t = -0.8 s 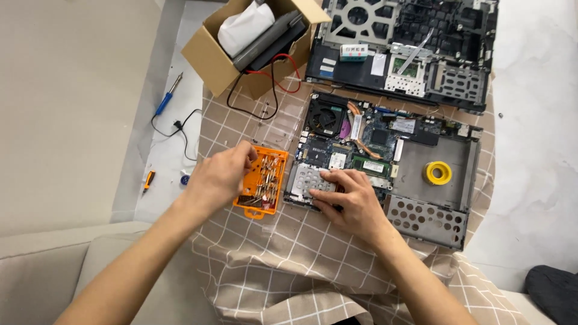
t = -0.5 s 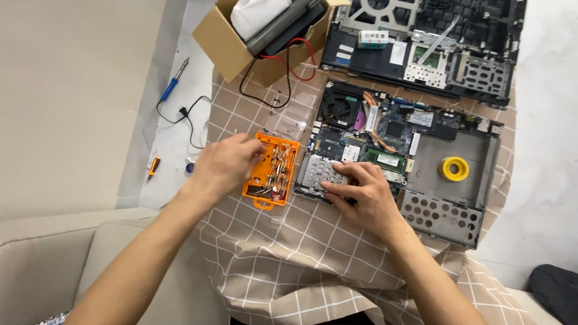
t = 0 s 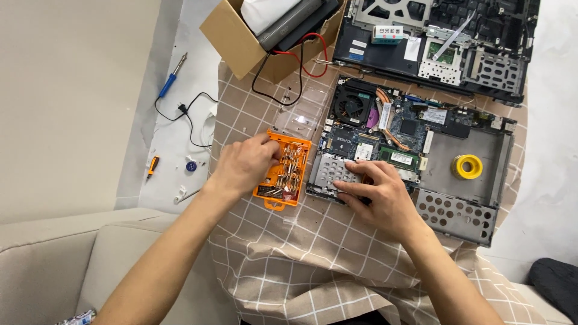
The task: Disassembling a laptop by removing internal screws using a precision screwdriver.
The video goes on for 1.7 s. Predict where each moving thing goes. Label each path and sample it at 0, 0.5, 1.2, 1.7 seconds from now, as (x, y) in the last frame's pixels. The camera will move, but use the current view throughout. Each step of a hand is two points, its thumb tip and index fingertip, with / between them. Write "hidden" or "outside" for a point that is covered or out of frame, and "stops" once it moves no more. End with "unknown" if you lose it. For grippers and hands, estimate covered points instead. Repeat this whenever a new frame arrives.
left hand: (273, 157)/(271, 157) (297, 157)/(294, 156) (365, 206)/(366, 199) outside/(397, 300)
right hand: (339, 192)/(336, 185) (340, 185)/(338, 170) (421, 168)/(417, 139) (515, 152)/(531, 133)

